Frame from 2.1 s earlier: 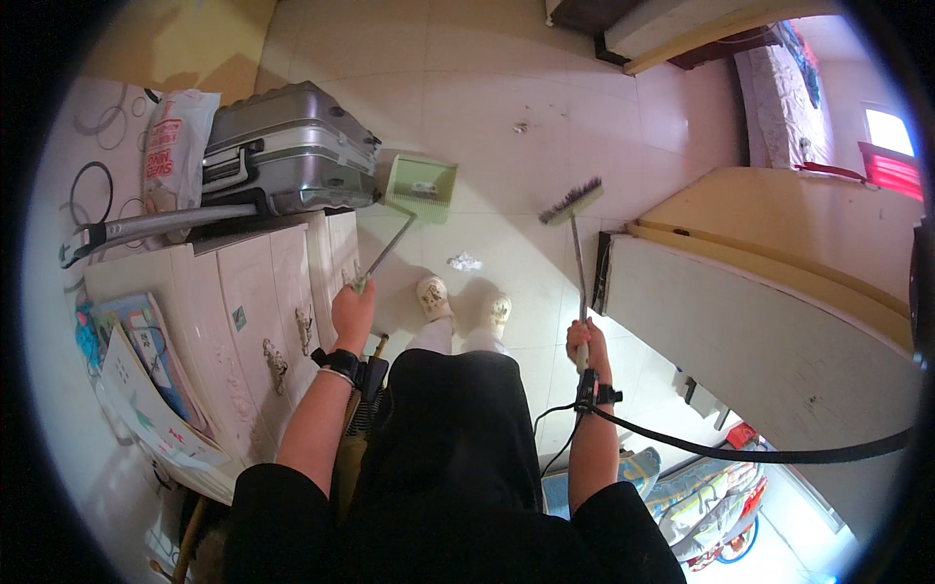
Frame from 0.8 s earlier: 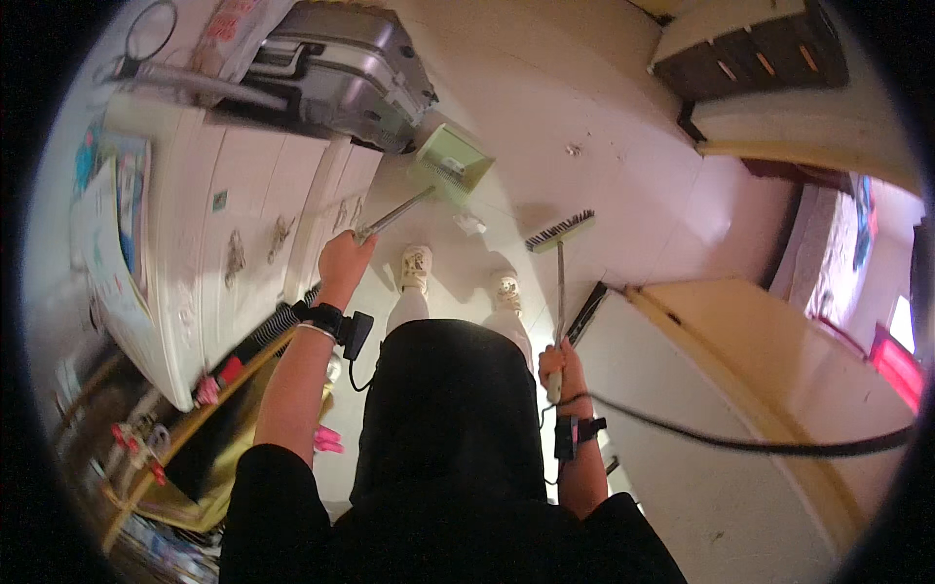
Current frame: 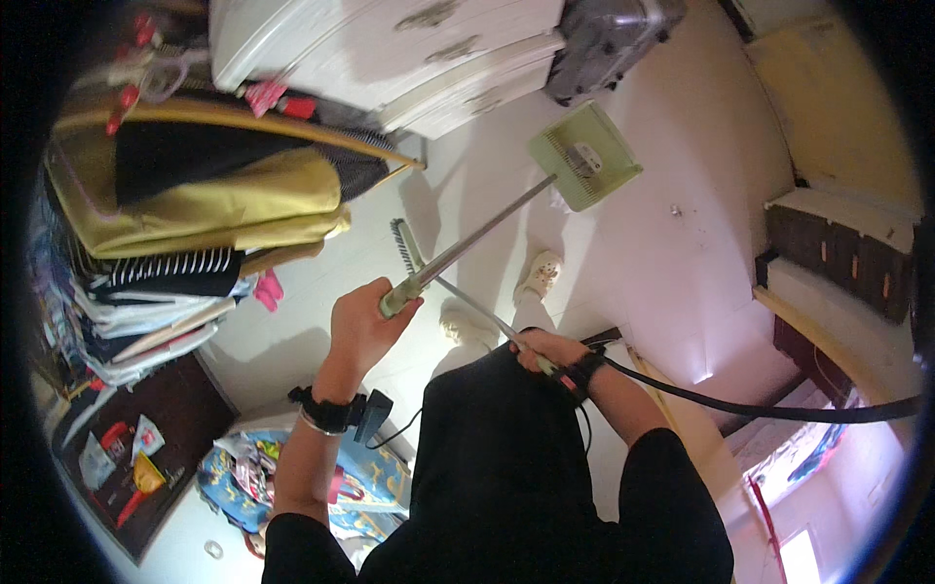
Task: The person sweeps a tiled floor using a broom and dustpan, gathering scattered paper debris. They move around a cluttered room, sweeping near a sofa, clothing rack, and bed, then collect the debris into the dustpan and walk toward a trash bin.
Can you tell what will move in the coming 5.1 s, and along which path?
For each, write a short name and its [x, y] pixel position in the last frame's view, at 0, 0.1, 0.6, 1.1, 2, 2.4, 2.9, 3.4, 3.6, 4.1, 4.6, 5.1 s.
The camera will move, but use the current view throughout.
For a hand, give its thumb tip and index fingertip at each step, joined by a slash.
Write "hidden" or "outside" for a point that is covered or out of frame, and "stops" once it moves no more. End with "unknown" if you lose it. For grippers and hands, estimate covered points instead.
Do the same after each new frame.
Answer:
green broom with metal handle: [434, 276] [415, 292] [509, 242] [573, 233] [480, 224] [455, 211] [524, 192] [644, 209] [636, 191] [558, 137] [668, 170] [649, 119]
green long-handled dustpan: [581, 159] [542, 165] [470, 161] [485, 179] [412, 290] [426, 256] [473, 254] [504, 212] [498, 192] [487, 180] [493, 174] [522, 172]
crumpled white tissue: [566, 195] [566, 195] [566, 195] [566, 195] [566, 195] [566, 195] [566, 195] [627, 198] [648, 200] stops
left hand: [419, 299]/[390, 309] [390, 327]/[365, 337] [362, 344]/[341, 356] [378, 362]/[361, 376] [386, 388]/[375, 397] [385, 379]/[377, 391] [408, 355]/[391, 365] [413, 322]/[396, 335] [413, 313]/[398, 326] [400, 279]/[383, 290] [395, 250]/[378, 267] [425, 243]/[406, 261]
right hand: [517, 339]/[518, 349] [489, 333]/[494, 343] [612, 305]/[611, 317] [635, 321]/[626, 327] [584, 259]/[590, 264] [558, 267]/[573, 269] [621, 257]/[630, 271] [716, 303]/[722, 317] [711, 309]/[715, 325] [628, 225]/[633, 235] [714, 284]/[713, 301] [674, 229]/[668, 241]

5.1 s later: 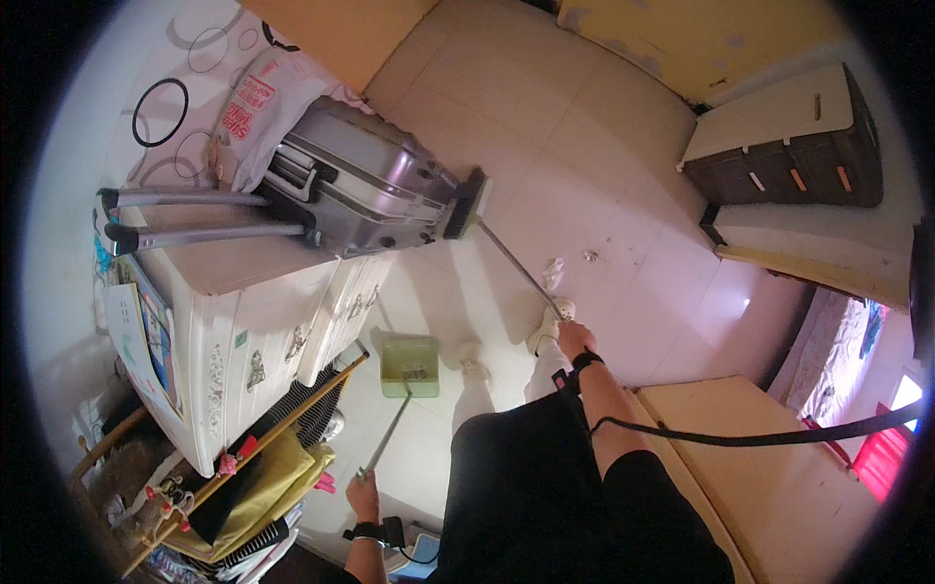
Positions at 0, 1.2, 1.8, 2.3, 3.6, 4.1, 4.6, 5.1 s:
green broom with metal handle: [488, 232] [600, 189] [661, 160] [601, 30] [527, 14] outside [498, 38] [385, 42]
green long-handled dustpan: [409, 369] [512, 282] [556, 184] [518, 52] [436, 36] [441, 65] [434, 80] [445, 108]
left hand: [369, 471]/[368, 483] [431, 426]/[421, 438] [468, 300]/[460, 316] [454, 136]/[444, 150] [453, 81]/[450, 100] [486, 108]/[491, 130] [507, 136]/[515, 158] [584, 127]/[598, 145]
right hand: [564, 325]/[569, 333] [642, 304]/[642, 310] [703, 314]/[701, 330] [669, 151]/[670, 173] [632, 44]/[648, 53] outside [617, 28]/[609, 25] [486, 2]/[483, 1]

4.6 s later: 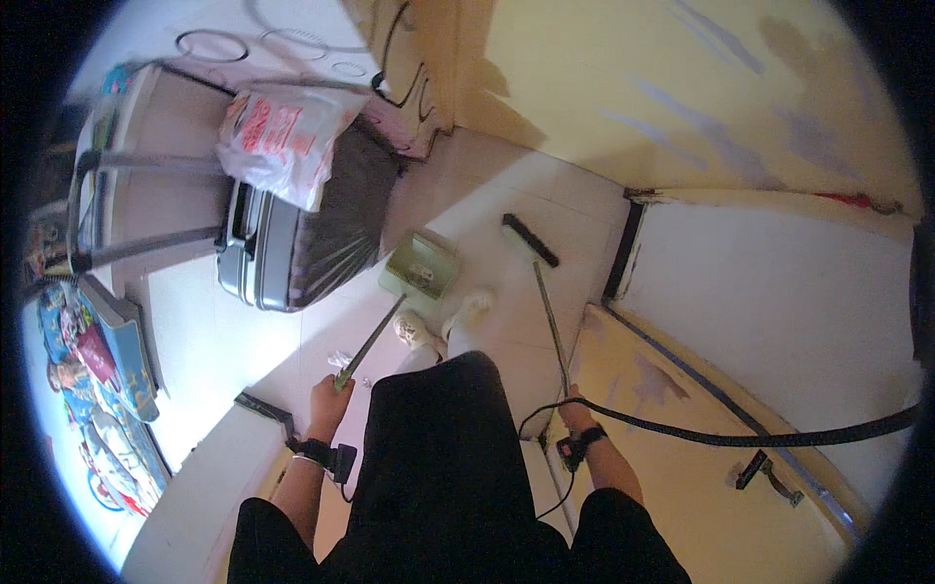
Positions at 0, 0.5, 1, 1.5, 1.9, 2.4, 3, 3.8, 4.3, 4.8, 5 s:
green broom with metal handle: [539, 274] [501, 164] [474, 249] [450, 227] [423, 293] [418, 337] [529, 296] [480, 378] [482, 407] [373, 438] [330, 431]
green long-handled dustpan: [419, 272] [384, 301] [393, 376] [403, 423] [408, 442] [422, 467] [429, 463] [374, 470] [364, 482] stops
left hand: [352, 383]/[340, 391] [379, 437]/[369, 448] [428, 490]/[429, 499] [451, 501]/[454, 508] [460, 515]/[464, 517] [476, 520]/[481, 520] [470, 518]/[481, 519] [410, 523]/[421, 528] [397, 525]/[408, 527] stops
right hand: [564, 397]/[569, 387] [566, 271]/[571, 264] [598, 312]/[597, 301] [524, 302]/[525, 296] [550, 327]/[549, 320] [514, 374]/[513, 369] [619, 356]/[622, 354] [548, 433]/[552, 431] [503, 430]/[506, 433] [468, 461]/[467, 455] [431, 453]/[429, 443]

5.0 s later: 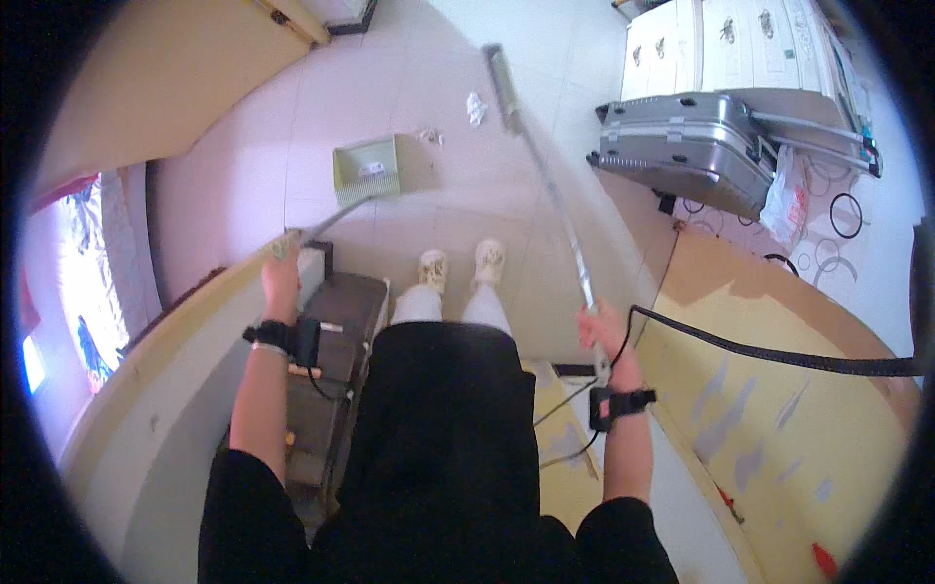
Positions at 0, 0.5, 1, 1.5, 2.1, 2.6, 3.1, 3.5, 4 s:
green broom with metal handle: [527, 140] [627, 183] [664, 286] [612, 225] [628, 260] [531, 215] [509, 67] [533, 16] [493, 132]
green long-handled dustpan: [367, 171] [391, 185] [392, 191] [387, 192] [356, 206] [334, 221] [341, 219] [401, 224] [479, 289]
crumpled white tissue: [476, 109] [476, 109] [476, 109] [476, 109] [476, 109] [476, 109] [476, 109] [476, 109] [471, 133]
left hand: [296, 241]/[293, 265] [316, 262]/[315, 276] [313, 283]/[318, 304] [299, 271]/[304, 289] [316, 269]/[325, 286] [327, 271]/[333, 281] [358, 288]/[361, 302] [462, 368]/[452, 383] [549, 400]/[550, 408]
right hand: [577, 315]/[581, 307] [659, 306]/[658, 306] [655, 347]/[655, 355] [585, 303]/[582, 306] [640, 331]/[641, 336] [555, 269]/[548, 271] [611, 158]/[622, 161] [606, 71]/[609, 66] [611, 199]/[610, 194]

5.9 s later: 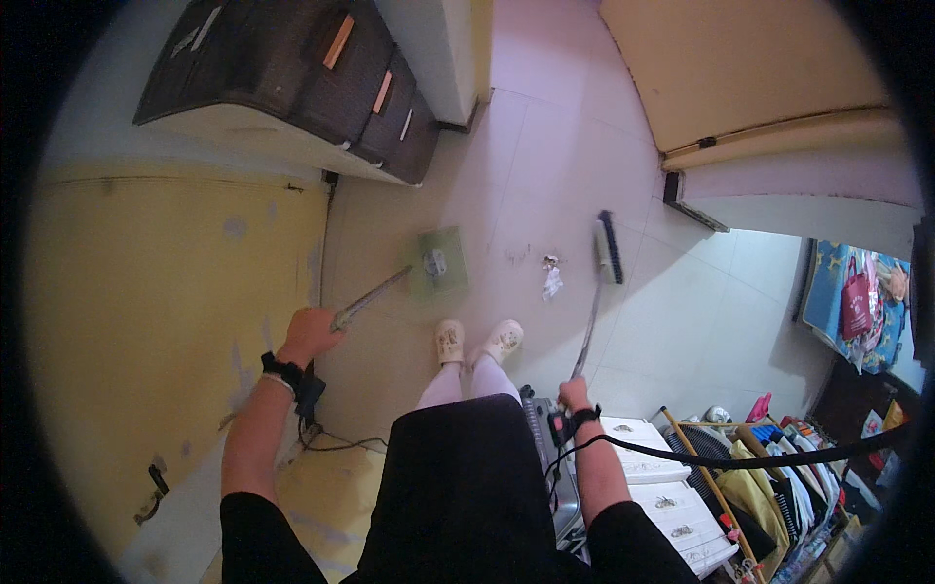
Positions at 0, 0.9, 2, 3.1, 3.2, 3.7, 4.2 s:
green broom with metal handle: [600, 277] [529, 290] [485, 278] [501, 328] [464, 322] [504, 307] [580, 193]
green long-handled dustpan: [435, 263] [430, 270] [419, 281] [392, 303] [392, 303] [390, 306] [379, 315]
crumpled white tissue: [552, 282] hidden [452, 273] [412, 300] [412, 300] [412, 301] [407, 316]
small crumpled paper scrap: [551, 261] hidden [457, 252] [420, 277] [420, 277] [421, 277] [404, 300]
left hand: [341, 332]/[331, 322] [382, 311]/[376, 303] [382, 297]/[378, 291] [322, 338]/[315, 332] [320, 337]/[313, 330] [320, 329]/[316, 320] [330, 387]/[318, 380]
right hand: [563, 392]/[565, 390] [513, 395]/[513, 397] [503, 420]/[507, 416] [467, 429]/[470, 429] [449, 429]/[452, 429] [527, 426]/[534, 423] [607, 296]/[618, 300]

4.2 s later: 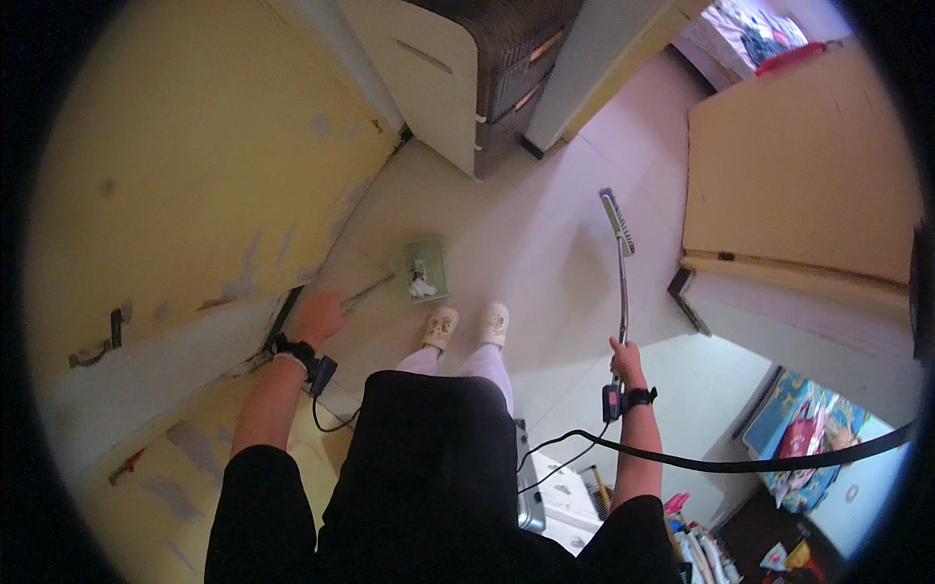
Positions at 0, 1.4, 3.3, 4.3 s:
green broom with metal handle: [621, 251] [515, 221] [387, 227] [321, 287]
green long-handled dustpan: [422, 272] [385, 290] [341, 390] [337, 394]
crumpled white tissue: [421, 288] [394, 300] [347, 393] [343, 398]
left hand: [346, 316]/[336, 305] [343, 394]/[336, 377] [369, 487]/[366, 484] [366, 493]/[362, 487]
right hand: [608, 340]/[614, 347] [556, 336]/[560, 335] [472, 296]/[477, 291] [404, 303]/[408, 293]

